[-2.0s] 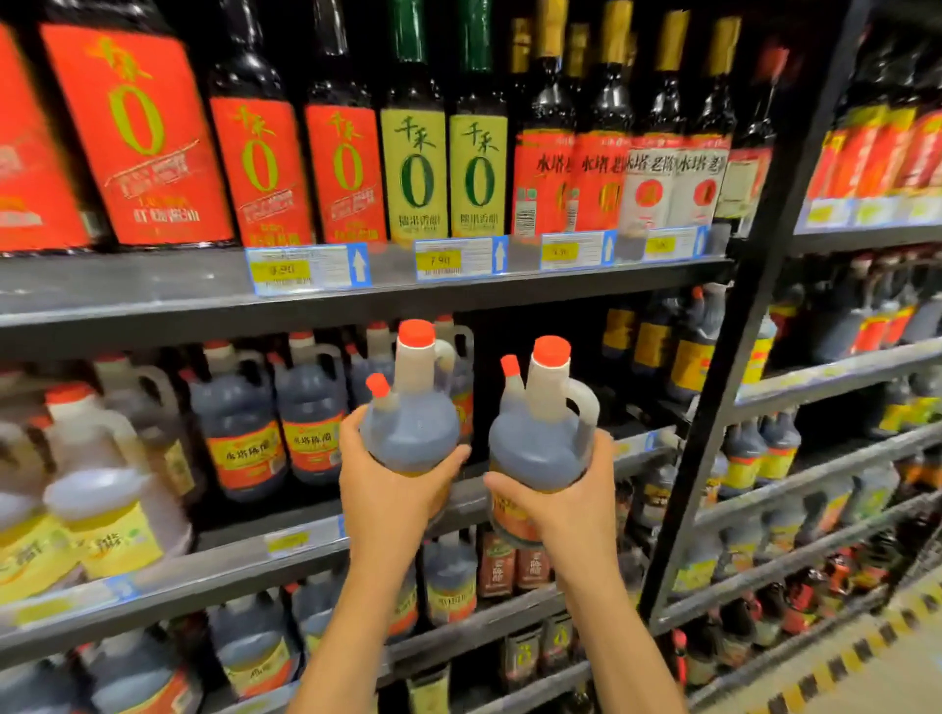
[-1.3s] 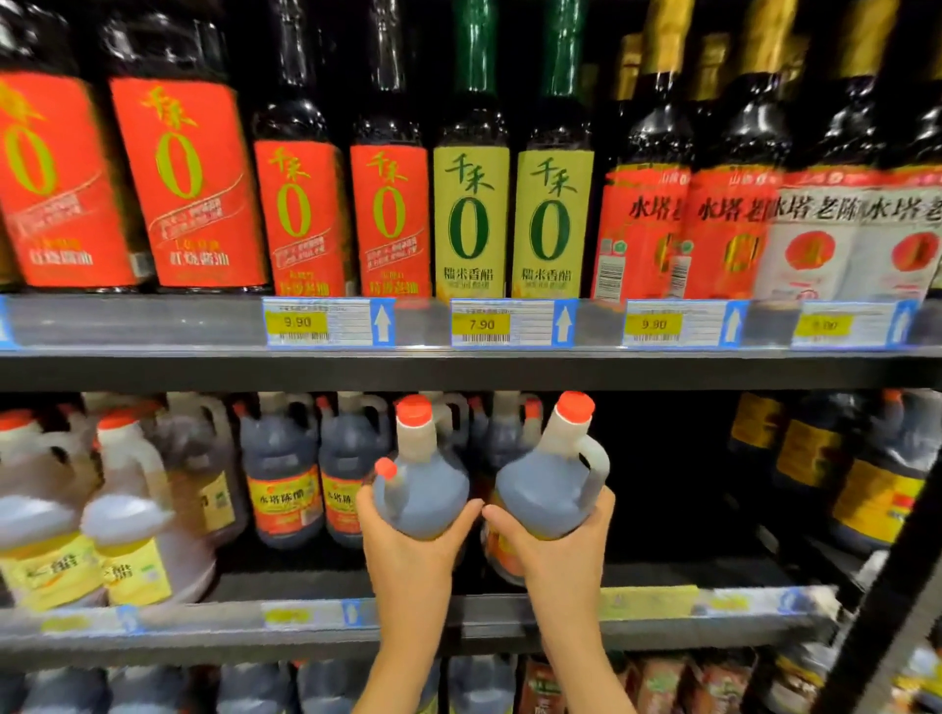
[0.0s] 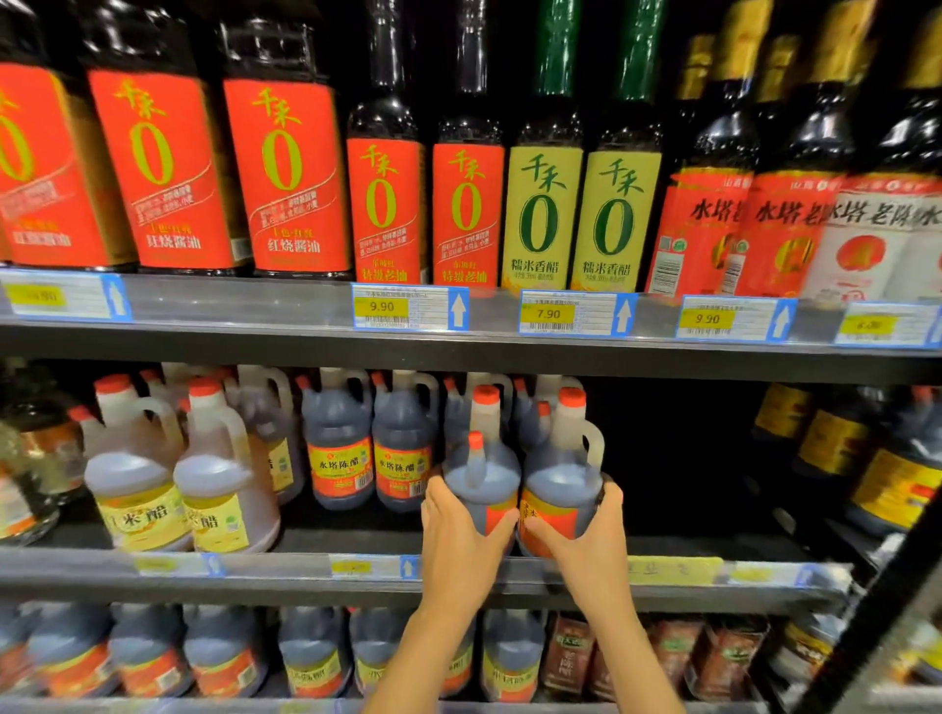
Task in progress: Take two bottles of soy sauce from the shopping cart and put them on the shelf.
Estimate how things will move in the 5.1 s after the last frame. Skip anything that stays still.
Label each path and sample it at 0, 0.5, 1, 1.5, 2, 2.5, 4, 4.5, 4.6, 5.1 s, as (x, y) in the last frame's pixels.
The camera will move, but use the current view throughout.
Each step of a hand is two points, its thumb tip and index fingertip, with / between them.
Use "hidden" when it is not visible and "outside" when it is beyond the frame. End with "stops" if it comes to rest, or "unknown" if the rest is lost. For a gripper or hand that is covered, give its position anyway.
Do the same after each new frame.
left hand: (514, 507)/(463, 491) (483, 568)/(438, 501) outside/(310, 627) outside unknown
right hand: (526, 515)/(578, 473) (536, 564)/(573, 529) outside/(467, 592) outside unknown

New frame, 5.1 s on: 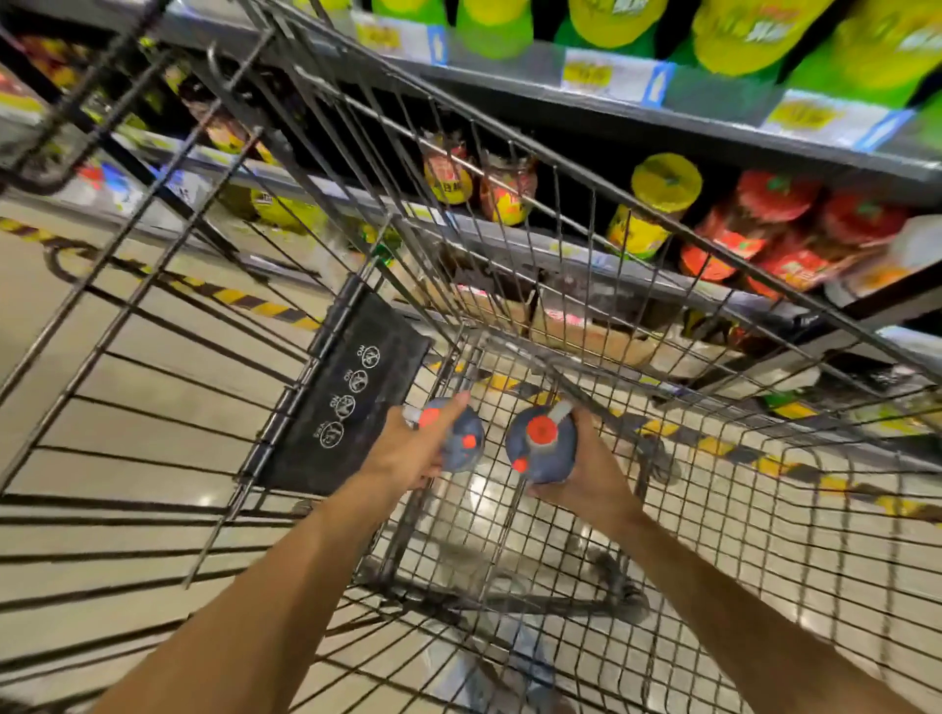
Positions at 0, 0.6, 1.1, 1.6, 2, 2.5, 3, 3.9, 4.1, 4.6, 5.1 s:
dark jug with red cap and orange label: (455, 436) (447, 424) (478, 410) hidden hidden hidden hidden hidden hidden hidden hidden
dark jug with red cap and orange label: (540, 445) (535, 441) (582, 423) hidden hidden hidden hidden hidden hidden hidden hidden
left hand: (469, 400)/(433, 414) (477, 453)/(446, 409) (517, 437)/(460, 377) unknown
right hand: (522, 484)/(551, 410) (501, 471)/(543, 419) (556, 456)/(575, 424) unknown

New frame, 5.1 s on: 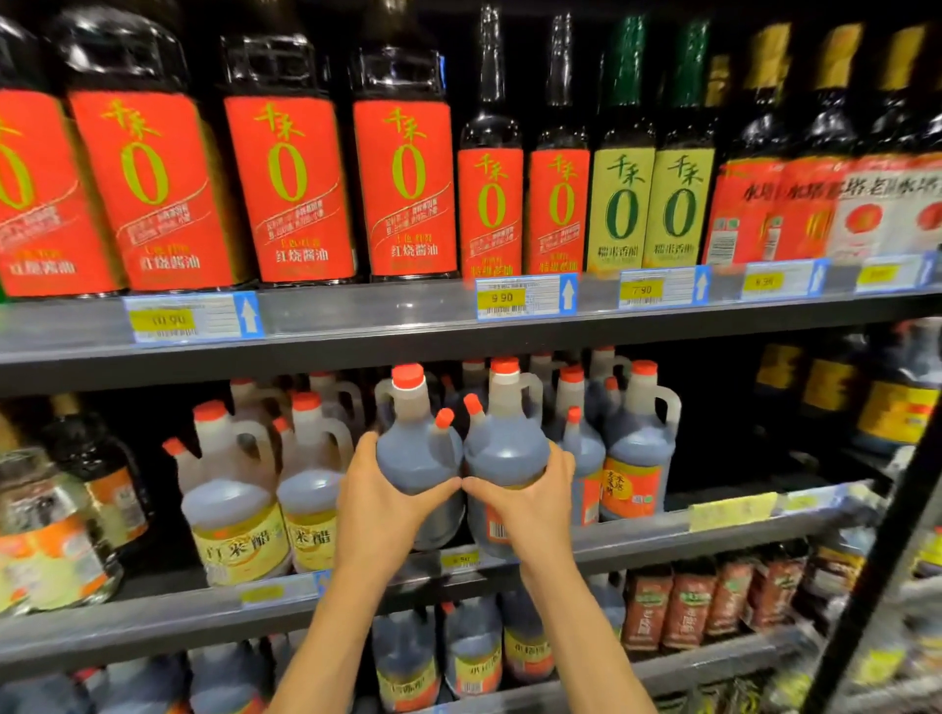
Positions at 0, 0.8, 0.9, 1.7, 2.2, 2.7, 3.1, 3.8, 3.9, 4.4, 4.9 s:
dark jug with red cap and orange label: (421, 461) (414, 470) (415, 469) (419, 479) (424, 498) (412, 486) (416, 481) (413, 480) (413, 478) (479, 455) (479, 455)
dark jug with red cap and orange label: (506, 456) (486, 465) (487, 463) (493, 466) (487, 480) (481, 477) (487, 475) (484, 475) (482, 474) (507, 489) (507, 489)
left hand: (464, 483)/(406, 457) (446, 487)/(403, 484) (447, 488)/(407, 479) (440, 495)/(379, 429) (436, 439)/(410, 427) (419, 439)/(394, 419) (424, 430)/(397, 440) (421, 429)/(397, 425) (421, 427)/(409, 406) (493, 474)/(484, 422) (608, 449)/(570, 400)
right hand: (458, 483)/(522, 439) (445, 484)/(522, 425) (446, 485)/(523, 427) (492, 493)/(525, 414) (487, 463)/(499, 404) (472, 480)/(486, 411) (472, 460)/(497, 403) (467, 458)/(494, 397) (472, 457)/(493, 409) (594, 458)/(585, 427) (667, 438)/(656, 381)

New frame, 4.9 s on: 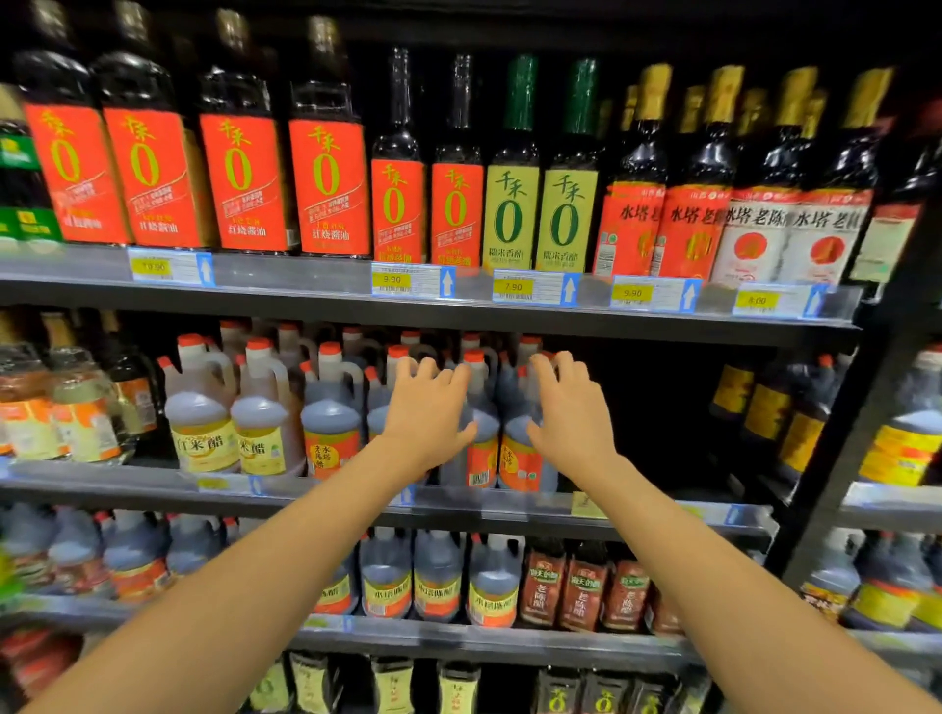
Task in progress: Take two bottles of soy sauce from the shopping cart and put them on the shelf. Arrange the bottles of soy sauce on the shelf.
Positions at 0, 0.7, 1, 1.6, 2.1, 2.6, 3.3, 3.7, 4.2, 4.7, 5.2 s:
left hand: (479, 418)/(459, 374) (482, 381)/(471, 335) (479, 384)/(474, 362) (468, 381)/(466, 362) (462, 381)/(462, 368) (463, 411)/(466, 363) (467, 520)/(453, 445) (730, 597)/(698, 489) outside outside outside
right hand: (536, 419)/(537, 369) (549, 396)/(556, 390) (535, 394)/(554, 397) (516, 400)/(524, 394) (513, 397)/(535, 371) (536, 411)/(559, 391) (533, 537)/(555, 457) (829, 607)/(843, 522) outside outside outside

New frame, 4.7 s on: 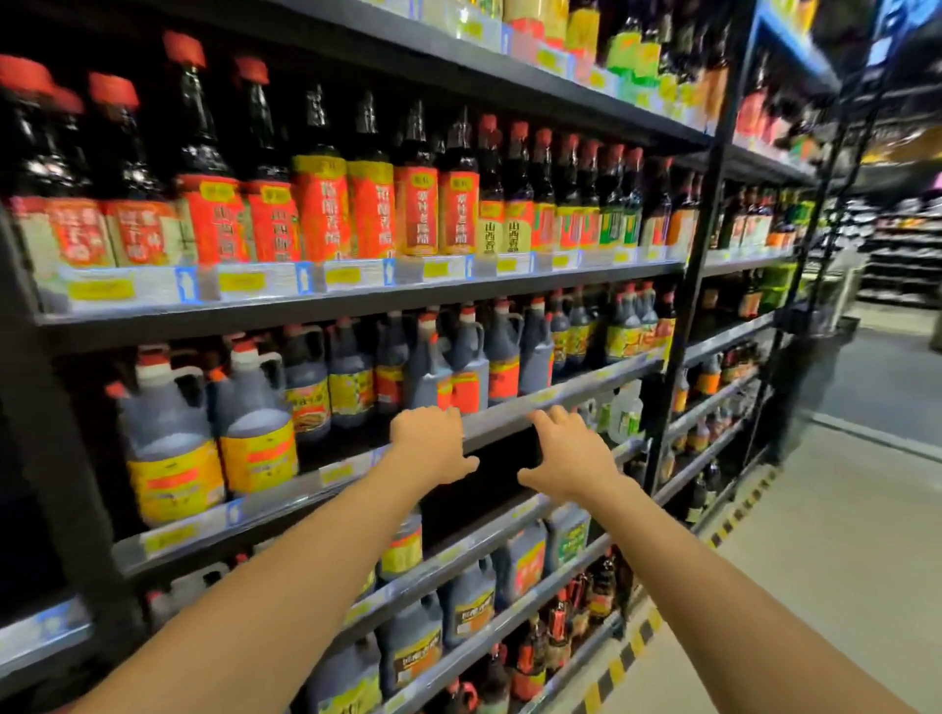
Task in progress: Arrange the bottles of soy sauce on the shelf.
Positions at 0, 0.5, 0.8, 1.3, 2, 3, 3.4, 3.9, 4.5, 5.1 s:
left hand: (478, 453)/(445, 407) (456, 393)/(439, 360) (441, 389)/(404, 376) (455, 377)/(416, 385) (451, 376)/(409, 376) (444, 378)/(386, 353) (452, 380)/(403, 360) (500, 395)/(474, 363) (540, 362)/(522, 336) (519, 334)/(501, 323)
right hand: (514, 469)/(529, 413) (486, 386)/(498, 354) (466, 368)/(480, 337) (459, 371)/(471, 341) (454, 356)/(465, 336) (460, 354)/(454, 345) (478, 357)/(489, 343) (538, 383)/(525, 339) (553, 348)/(554, 315) (539, 353)/(529, 326)

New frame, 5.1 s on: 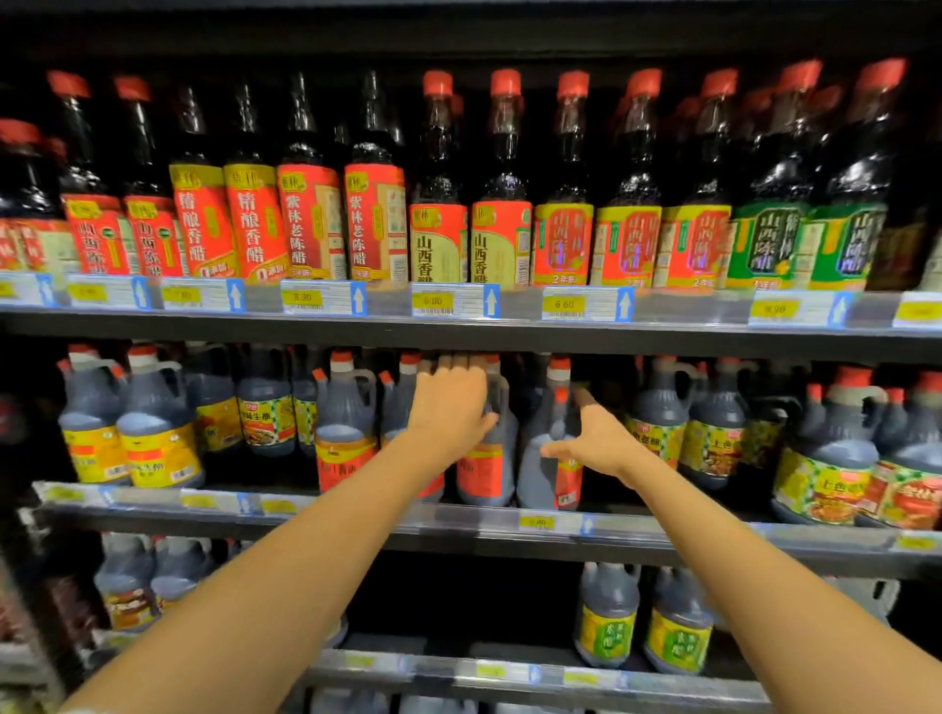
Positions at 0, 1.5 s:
left hand: (491, 410)/(468, 386) (503, 396)/(487, 355)
right hand: (540, 449)/(559, 401) (516, 438)/(579, 371)

